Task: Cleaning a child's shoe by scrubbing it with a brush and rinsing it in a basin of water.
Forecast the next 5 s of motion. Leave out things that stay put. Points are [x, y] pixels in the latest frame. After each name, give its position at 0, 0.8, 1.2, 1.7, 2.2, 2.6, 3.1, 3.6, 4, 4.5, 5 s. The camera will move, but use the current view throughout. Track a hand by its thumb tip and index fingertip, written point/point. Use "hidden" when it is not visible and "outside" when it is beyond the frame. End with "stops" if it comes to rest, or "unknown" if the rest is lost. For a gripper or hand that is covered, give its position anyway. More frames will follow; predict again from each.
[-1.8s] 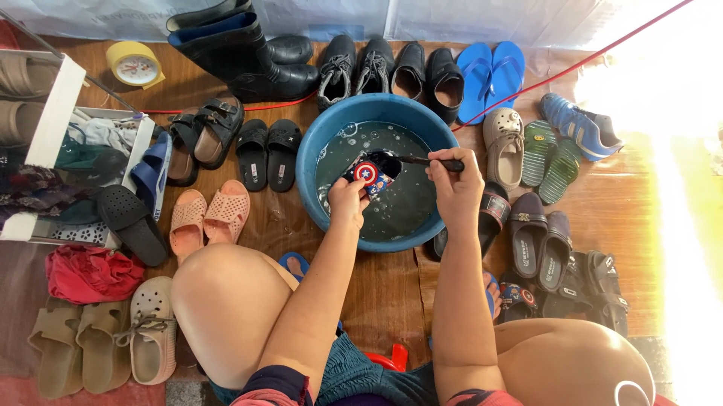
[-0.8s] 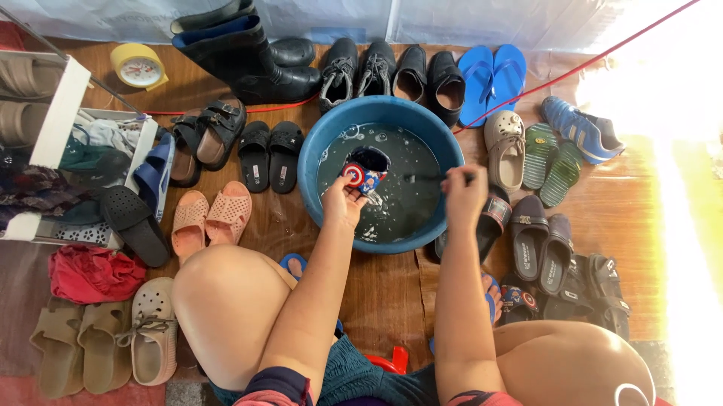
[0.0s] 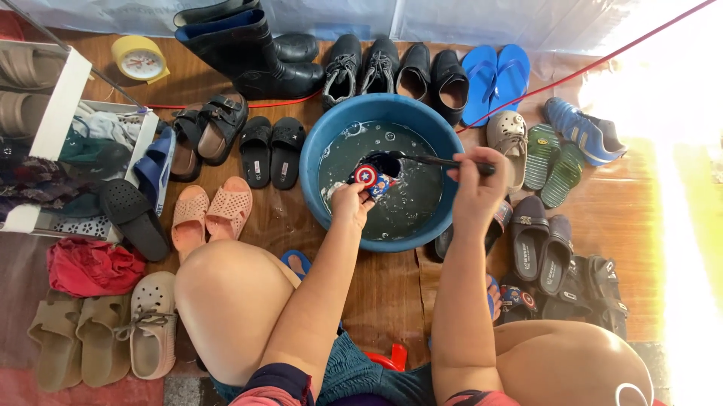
black long-handled brush: [445, 162] [433, 167] [433, 169] [438, 166] [458, 165] [409, 204] [441, 167] [450, 171] [447, 170] [427, 185] [447, 163]
left hand: [361, 180]/[359, 178] [363, 180]/[360, 182] [364, 180]/[361, 180] [360, 178]/[356, 178] [352, 178]/[347, 179] [357, 169]/[350, 175] [362, 169]/[357, 177] [367, 170]/[362, 179] [382, 176]/[368, 172] [386, 184]/[374, 174] [377, 180]/[362, 178]
right hand: [471, 159]/[476, 151] [454, 160]/[454, 152] [454, 163]/[454, 156] [459, 163]/[458, 155] [485, 164]/[489, 156] [426, 194]/[427, 191] [484, 170]/[490, 164] [493, 171]/[501, 165] [487, 166]/[495, 161] [440, 182]/[440, 179] [498, 171]/[504, 163]

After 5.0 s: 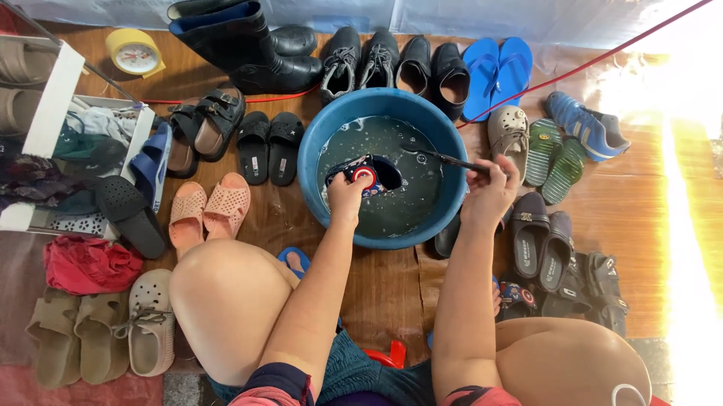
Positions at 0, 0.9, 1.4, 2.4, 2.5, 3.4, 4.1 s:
child's navy Captain America sandal: [367, 175] [388, 179] [389, 182] [355, 181] [357, 180] [366, 178] [358, 173]
black long-handled brush: [447, 159] [436, 161] [442, 163] [401, 196] [415, 178] [417, 172] [439, 161]
left hand: [376, 177]/[361, 175] [394, 187]/[382, 168] [397, 194]/[388, 170] [367, 203]/[354, 170] [366, 198]/[356, 168] [347, 196]/[370, 157] [342, 194]/[360, 155]
right hand: [498, 167]/[505, 159] [474, 162]/[481, 155] [483, 163]/[490, 158] [414, 188]/[419, 180] [441, 173]/[448, 165] [458, 166]/[457, 160] [485, 172]/[484, 169]

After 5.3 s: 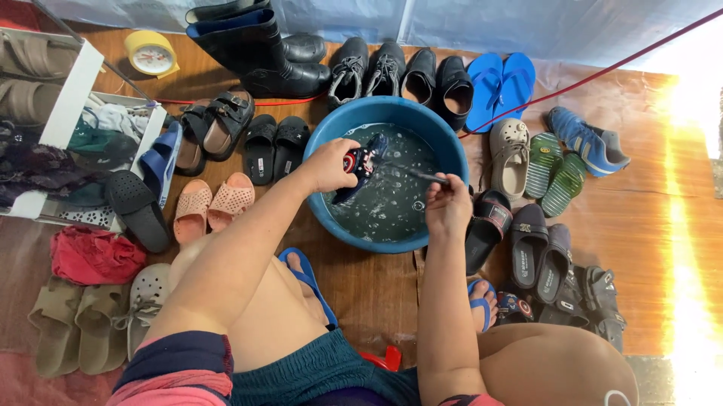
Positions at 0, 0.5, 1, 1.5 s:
child's navy Captain America sandal: [360, 167] [362, 168] [371, 176] [372, 191]
black long-handled brush: [416, 173] [408, 173] [393, 168] hidden
left hand: [352, 180]/[359, 147] [355, 180]/[359, 148] [349, 195]/[372, 158] [362, 207]/[380, 155]
right hand: [454, 176]/[453, 177] [449, 180]/[446, 180] [402, 177]/[395, 166] [367, 211]/[373, 179]

